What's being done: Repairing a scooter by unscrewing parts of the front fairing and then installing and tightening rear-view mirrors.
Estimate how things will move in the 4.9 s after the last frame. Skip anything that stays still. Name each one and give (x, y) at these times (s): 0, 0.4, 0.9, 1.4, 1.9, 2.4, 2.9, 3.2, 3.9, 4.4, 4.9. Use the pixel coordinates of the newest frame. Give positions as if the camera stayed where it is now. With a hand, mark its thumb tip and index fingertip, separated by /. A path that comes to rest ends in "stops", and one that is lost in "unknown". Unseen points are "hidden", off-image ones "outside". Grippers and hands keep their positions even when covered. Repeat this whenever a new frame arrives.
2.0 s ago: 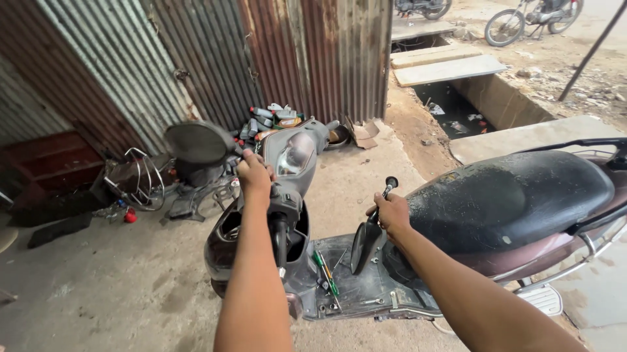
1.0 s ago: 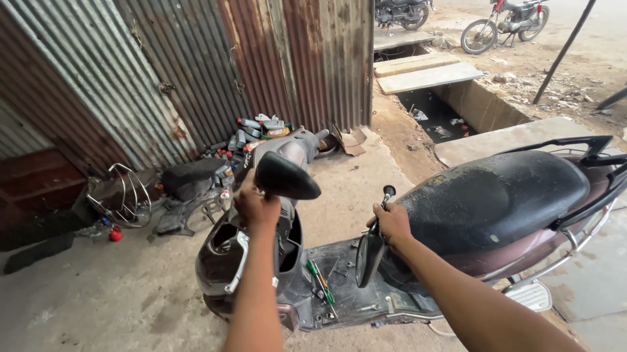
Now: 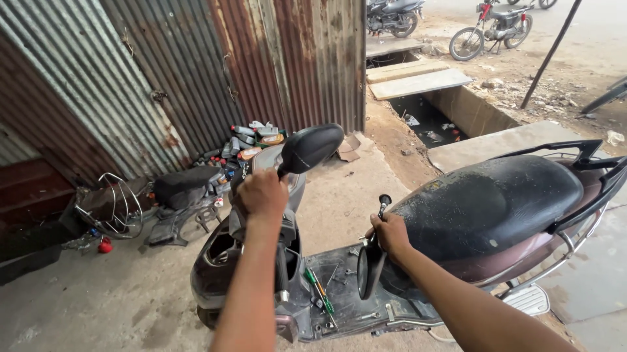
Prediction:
black oval rear-view mirror: (312, 148) (309, 146) (287, 190) (204, 145) (311, 146) (244, 206) (257, 133) (319, 156) (169, 173) (265, 131) (312, 161)
black oval rear-view mirror: (369, 270) (371, 270) (371, 267) (378, 267) (369, 268) (356, 273) (363, 271) (357, 273) (362, 267) (351, 272) (364, 278)
left hand: (288, 177)/(275, 178) (289, 174)/(276, 171) (283, 182)/(272, 180) (243, 153)/(251, 167) (299, 170)/(281, 170) (254, 175)/(250, 181) (277, 156)/(258, 163) (291, 178)/(278, 170) (225, 162)/(235, 173) (288, 161)/(261, 157) (281, 183)/(269, 173)
right hand: (373, 215)/(372, 229) (373, 215)/(373, 227) (373, 213)/(372, 225) (380, 213)/(377, 221) (371, 216)/(369, 226) (360, 219)/(360, 229) (364, 217)/(363, 227) (358, 223)/(358, 232) (361, 215)/(361, 225) (347, 217)/(348, 225) (361, 224)/(361, 233)

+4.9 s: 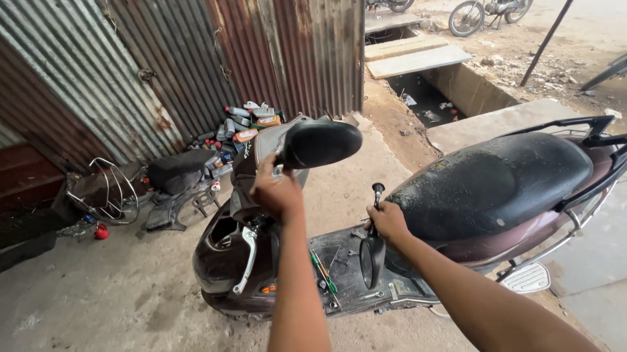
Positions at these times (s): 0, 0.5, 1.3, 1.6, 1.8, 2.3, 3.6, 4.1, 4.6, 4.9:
black oval rear-view mirror: (321, 143) (327, 142) (187, 148) (276, 116) (294, 109) (309, 139) (309, 127) (186, 161) (274, 113) (308, 133)
black oval rear-view mirror: (371, 261) (361, 257) (376, 264) (397, 265) (382, 251) (336, 200) (382, 160) (348, 171) (354, 152) (394, 128)
left hand: (288, 166)/(276, 156) (296, 146)/(295, 144) (215, 155)/(249, 152) (263, 142)/(270, 150) (296, 148)/(284, 141) (289, 157)/(273, 157) (290, 151)/(285, 147) (245, 148)/(259, 150) (280, 146)/(274, 138) (286, 160)/(283, 147)
right hand: (367, 207)/(368, 216) (358, 205)/(359, 214) (376, 209)/(376, 218) (391, 208)/(391, 217) (382, 198)/(382, 208) (351, 129)/(344, 130) (326, 93)/(341, 115) (298, 93)/(294, 127) (304, 85)/(308, 100) (308, 107)/(333, 114)

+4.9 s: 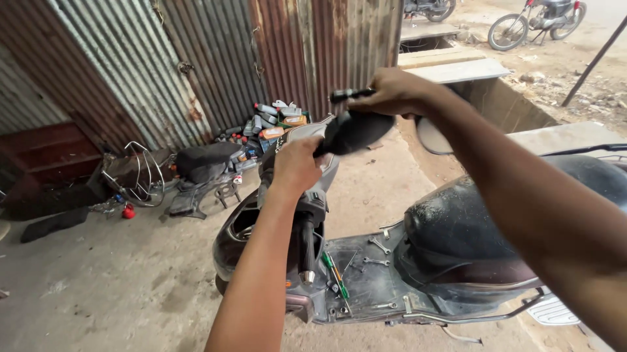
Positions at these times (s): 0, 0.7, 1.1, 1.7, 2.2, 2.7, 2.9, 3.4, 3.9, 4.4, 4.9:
black oval rear-view mirror: (357, 131) (321, 104) (355, 150) (266, 166) (271, 176) (289, 189) (289, 189) hidden hidden hidden hidden
black oval rear-view mirror: (436, 136) (400, 158) (447, 158) (376, 141) (352, 166) (396, 164) (439, 139) (408, 73) (384, 63) (384, 63) (392, 72)
left hand: (323, 157)/(321, 144) (312, 156)/(308, 151) (323, 164)/(321, 153) (285, 148)/(270, 144) (284, 142)/(278, 146) (307, 184)/(299, 187) (369, 175)/(365, 179) (328, 114)/(324, 107) (329, 118)/(332, 115) (333, 117)/(336, 112) (351, 111)/(345, 110)
right hand: (351, 108)/(375, 116) (356, 74)/(354, 100) (352, 130)/(369, 145) (320, 82)/(314, 98) (297, 103)/(301, 124) (344, 105)/(352, 125) (354, 133)/(369, 138) (352, 103)/(354, 101) (347, 107)/(351, 105) (347, 109)/(350, 107) (349, 112)/(352, 108)

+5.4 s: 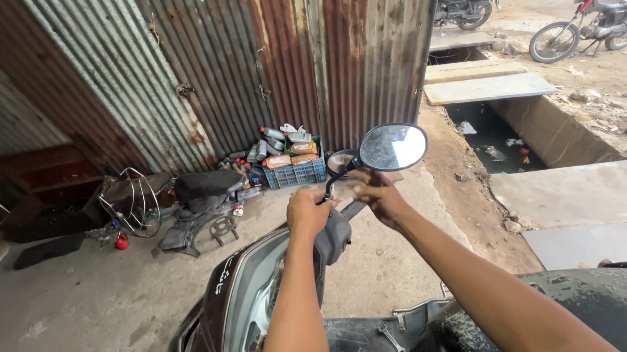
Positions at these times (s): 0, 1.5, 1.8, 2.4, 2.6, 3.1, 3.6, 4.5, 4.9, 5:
black oval rear-view mirror: (393, 147) (391, 172) (304, 180) (404, 147) (296, 179) (375, 186) (348, 188) (295, 174) (326, 121) (357, 122)
left hand: (335, 202)/(328, 196) (334, 199)/(331, 192) (327, 202)/(322, 195) (335, 199)/(331, 189) (325, 194)/(325, 190) (326, 201)/(330, 190) (315, 201)/(327, 191) (318, 197)/(318, 193) (314, 203)/(325, 191) (315, 203)/(325, 192)
right hand: (355, 192)/(352, 172) (333, 179)/(334, 177) (323, 192)/(322, 176) (338, 165)/(345, 162) (326, 166)/(332, 162) (338, 175)/(336, 174) (331, 161)/(331, 157) (324, 175)/(317, 158) (314, 154)/(309, 160) (324, 150)/(314, 155)

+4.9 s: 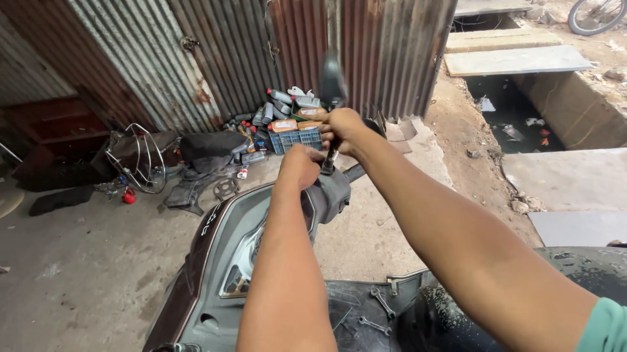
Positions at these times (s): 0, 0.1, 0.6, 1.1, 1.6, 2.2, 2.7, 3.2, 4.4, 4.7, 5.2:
black oval rear-view mirror: (332, 80) (364, 84) (398, 142) (358, 83) (410, 109) (273, 111) (351, 84) (408, 113) (284, 132) (270, 117) (362, 85)
left hand: (314, 167)/(326, 155) (315, 167)/(326, 156) (315, 166)/(324, 159) (318, 166)/(328, 157) (318, 167)/(329, 157) (320, 161)/(319, 158) (314, 162)/(317, 148) (315, 166)/(320, 151) (321, 154)/(319, 143) (318, 163)/(315, 156) (320, 161)/(325, 156)
right hand: (317, 117)/(312, 122) (327, 113)/(317, 118) (335, 115)/(326, 110) (326, 120)/(320, 121) (337, 117)/(332, 107) (316, 141)/(310, 138) (325, 123)/(313, 129) (344, 117)/(326, 129) (315, 148)/(318, 145) (311, 143)/(315, 145) (330, 120)/(325, 123)

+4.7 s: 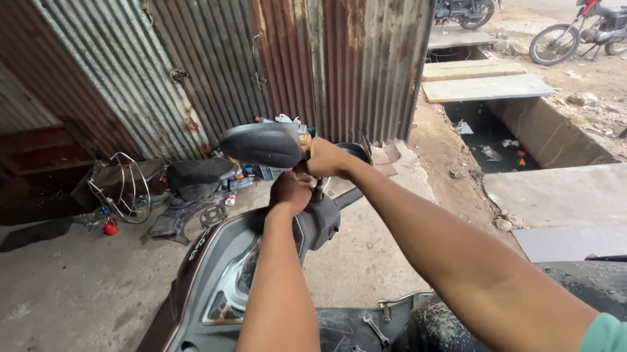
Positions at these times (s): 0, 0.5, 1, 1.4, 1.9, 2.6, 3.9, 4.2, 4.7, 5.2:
black oval rear-view mirror: (261, 145) (347, 114) (373, 126) (395, 136) (380, 128) (381, 129) hidden hidden hidden hidden
silver open-ended wrench: (375, 330) (375, 330) (375, 330) (375, 330) (375, 330) (375, 330) (375, 330) (375, 330) (372, 282) (371, 291)
silver open-ended wrench: (370, 350) (370, 350) (370, 350) (370, 350) (370, 350) (370, 350) (370, 350) (370, 350) (368, 326) hidden
left hand: (308, 188)/(305, 181) (309, 186)/(315, 181) (329, 201)/(327, 190) (336, 201)/(329, 187) (338, 202)/(331, 191) (342, 197)/(331, 195) (363, 306)/(362, 304) (364, 319)/(364, 319) (368, 325)/(369, 322) (368, 329)/(367, 327)
right hand: (300, 168)/(305, 170) (318, 146)/(314, 150) (337, 140)/(331, 136) (343, 138)/(355, 154) (343, 140)/(359, 153) (341, 142)/(357, 154) (373, 290)/(382, 289) (370, 310)/(379, 307) (377, 320)/(385, 307) (380, 324)/(382, 317)

